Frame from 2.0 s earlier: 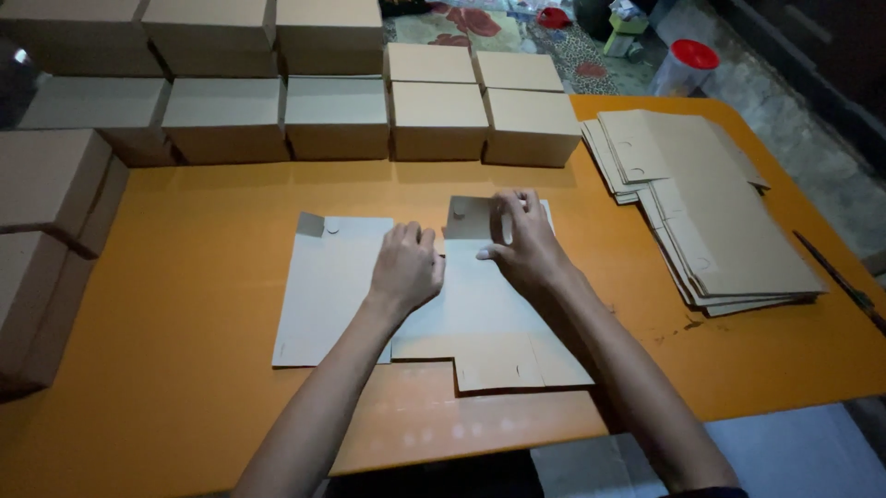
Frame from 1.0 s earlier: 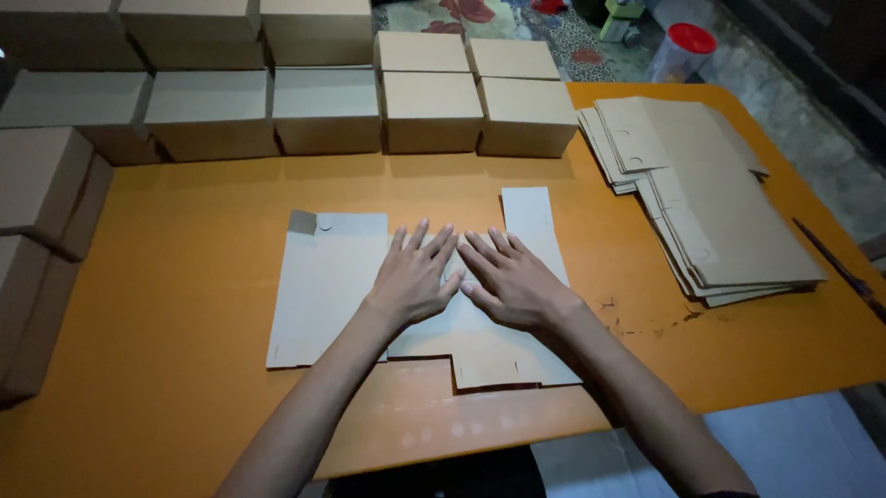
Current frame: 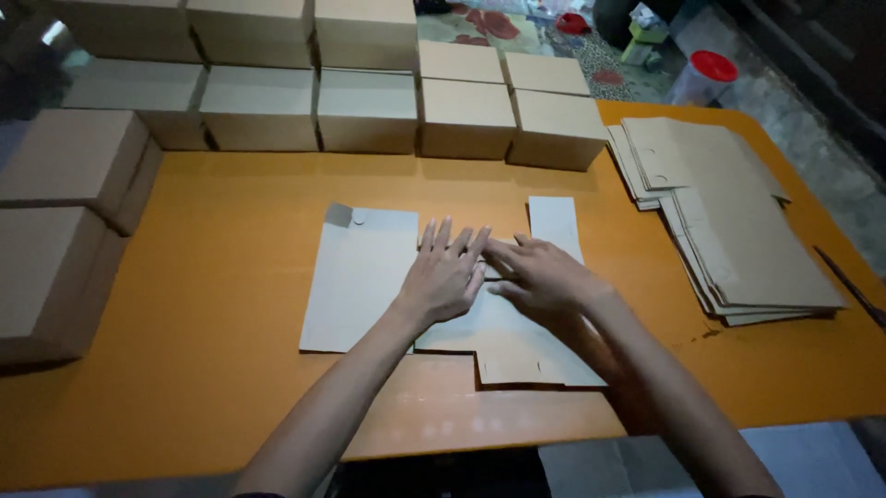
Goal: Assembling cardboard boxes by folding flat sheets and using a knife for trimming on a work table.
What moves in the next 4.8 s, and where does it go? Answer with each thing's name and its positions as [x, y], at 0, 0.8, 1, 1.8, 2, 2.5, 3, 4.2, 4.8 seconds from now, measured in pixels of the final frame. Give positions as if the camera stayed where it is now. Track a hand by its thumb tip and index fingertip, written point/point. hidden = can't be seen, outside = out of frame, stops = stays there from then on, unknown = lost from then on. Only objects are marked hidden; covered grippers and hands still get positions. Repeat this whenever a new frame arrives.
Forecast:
die-cut cardboard box blank, brown with white inside: [443, 290] [440, 287] [414, 289] [387, 286] [389, 286] [389, 284] [388, 283] [386, 282] [419, 292]
left hand: [483, 268]/[487, 232] [488, 273]/[478, 237] [472, 270]/[457, 236] [481, 243]/[487, 239] [493, 252]/[494, 235] [493, 254]/[494, 234] [501, 255]/[503, 227] [466, 247]/[474, 227] [501, 353]/[501, 314]
right hand: [493, 286]/[482, 241] [519, 244]/[538, 185] [510, 258]/[531, 191] [486, 275]/[494, 246] [487, 280]/[491, 232] [486, 280]/[489, 235] [509, 227]/[504, 203] [515, 233]/[527, 199] [558, 300]/[566, 249]

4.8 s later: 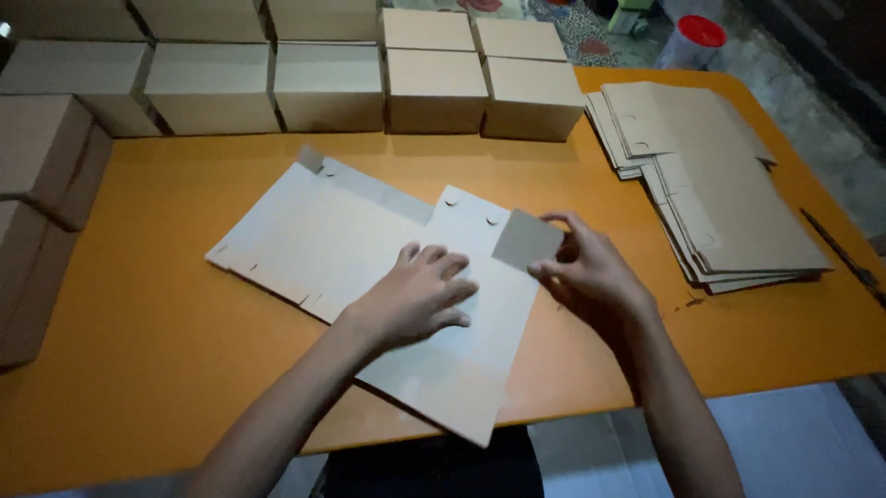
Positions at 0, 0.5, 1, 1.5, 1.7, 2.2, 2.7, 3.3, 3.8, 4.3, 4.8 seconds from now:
die-cut cardboard box blank, brown with white inside: [388, 274] [391, 277] [401, 269] [381, 268] [382, 262] [374, 257] [371, 256] [368, 254] [362, 259] [352, 259] [398, 254]
left hand: [473, 332]/[474, 292] [433, 400]/[449, 390] [431, 363]/[460, 329] [420, 381]/[401, 329] [391, 337]/[388, 294] [388, 317]/[377, 322] [445, 281]/[451, 252] [459, 265]/[471, 255] [478, 264]/[474, 259] [456, 284]/[462, 267] [469, 336]/[467, 338]
right hand: [533, 275]/[540, 222] [537, 279]/[535, 254] [531, 325]/[534, 272] [504, 307]/[495, 258] [480, 260]/[472, 231] [469, 250]/[456, 239] [470, 247]/[454, 241] [509, 263]/[507, 249] [481, 261]/[484, 275] [468, 284]/[473, 292] [465, 354]/[456, 363]

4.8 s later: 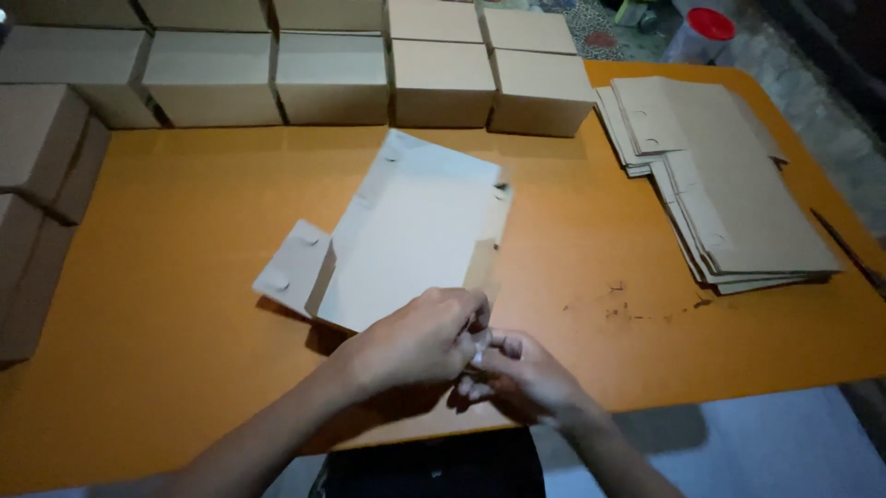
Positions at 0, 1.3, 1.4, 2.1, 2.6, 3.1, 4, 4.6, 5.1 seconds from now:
die-cut cardboard box blank, brown with white inside: [404, 252] [483, 209] [484, 208] [487, 205] [482, 200] [485, 200] [461, 240] [427, 273] [373, 227]
left hand: [476, 335]/[474, 338] [426, 231]/[422, 241] [421, 229]/[419, 238] [432, 230]/[424, 233] [432, 232]/[432, 227] [442, 241]/[442, 239] [404, 229]/[404, 221] [408, 379]/[428, 370] [452, 280]/[461, 270]
right hand: [471, 354]/[461, 363] [425, 267]/[423, 255] [425, 264]/[425, 259] [430, 254]/[430, 253] [429, 253]/[426, 247] [432, 251]/[439, 238] [465, 314]/[469, 319] [503, 247]/[494, 231] [544, 171]/[538, 166]

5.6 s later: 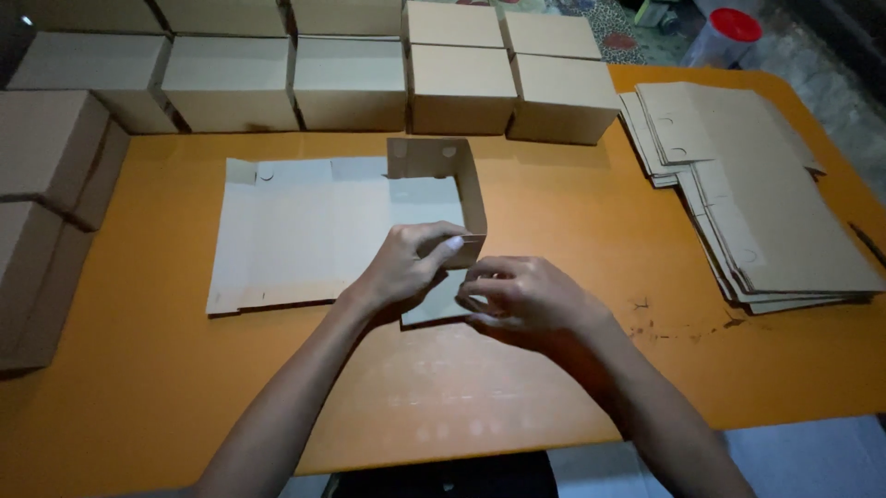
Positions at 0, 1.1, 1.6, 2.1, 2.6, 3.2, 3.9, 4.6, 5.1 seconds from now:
die-cut cardboard box blank, brown with white inside: [357, 232] [354, 235] [354, 236] [352, 246] [357, 253] [435, 266] stops
left hand: [457, 242]/[471, 236] [456, 245]/[473, 240] [451, 248]/[471, 241] [458, 266]/[473, 255] [456, 286]/[468, 273] [444, 356]/[461, 344] [360, 300]/[374, 273] [411, 276]/[401, 265] [401, 269]/[394, 267]
right hand: [469, 318]/[462, 293] [474, 272]/[469, 262] [481, 261]/[474, 266] [469, 266]/[471, 255] [473, 265]/[485, 268] [538, 221]/[526, 215] [515, 247]/[509, 236] [487, 271]/[481, 260] [515, 277]/[479, 250]

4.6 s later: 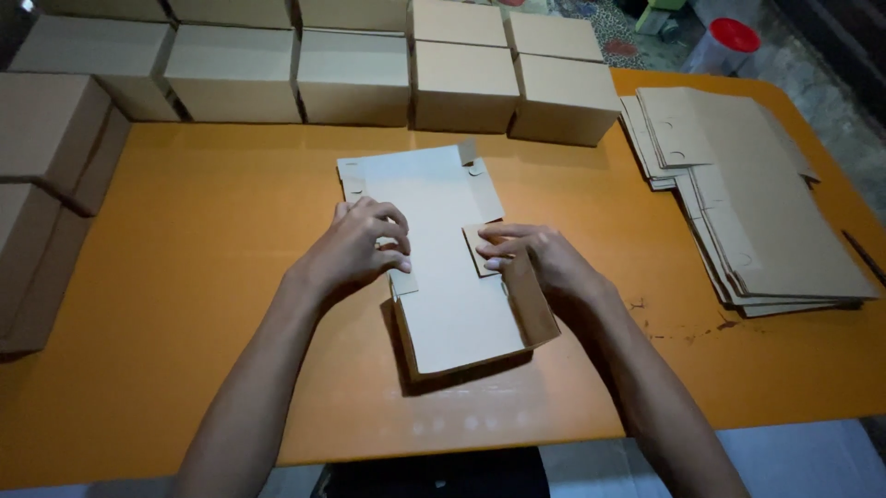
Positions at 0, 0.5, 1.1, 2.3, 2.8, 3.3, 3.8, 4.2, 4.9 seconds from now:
die-cut cardboard box blank, brown with white inside: [440, 263] [441, 265] [443, 263] [461, 225] [456, 236] [458, 245] [451, 239] [452, 241] [413, 222]
left hand: [413, 270]/[403, 258] [403, 263]/[396, 261] [406, 275]/[381, 235] [410, 229]/[413, 205] [413, 247]/[408, 214] [395, 253]/[414, 225] [383, 242]/[410, 211] [384, 239]/[406, 210] [480, 237]/[488, 222]
right hand: [488, 266]/[483, 256] [516, 273]/[480, 245] [541, 251]/[500, 219] [507, 236]/[498, 211] [512, 237]/[507, 208] [519, 245]/[504, 212] [524, 251]/[498, 211] [523, 250]/[498, 216] [475, 264]/[468, 223]

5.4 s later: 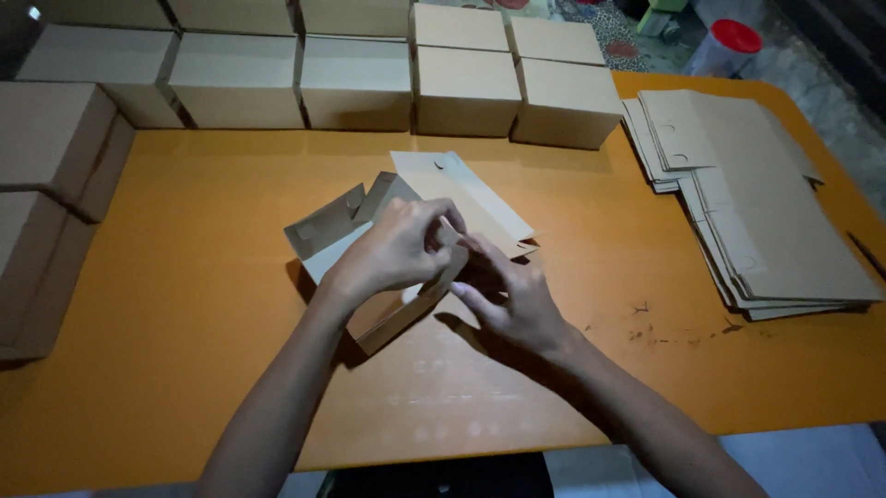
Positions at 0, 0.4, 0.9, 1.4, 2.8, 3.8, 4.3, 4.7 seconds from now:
die-cut cardboard box blank, brown with white inside: [404, 232] [401, 236] [407, 234] [416, 233] [420, 231] [422, 232] [421, 220] [413, 241]
left hand: [446, 253]/[460, 241] [441, 266]/[457, 263] [447, 270]/[457, 265] [448, 280]/[455, 280] [456, 274]/[467, 271] [466, 275]/[439, 302] [468, 275]/[462, 261] [355, 279]/[384, 262]
right hand: [453, 289]/[460, 227] [428, 310]/[425, 291] [456, 307]/[445, 283] [470, 294]/[464, 286] [457, 298]/[463, 290] [454, 321]/[463, 276] [457, 322]/[464, 268] [515, 287]/[490, 273]

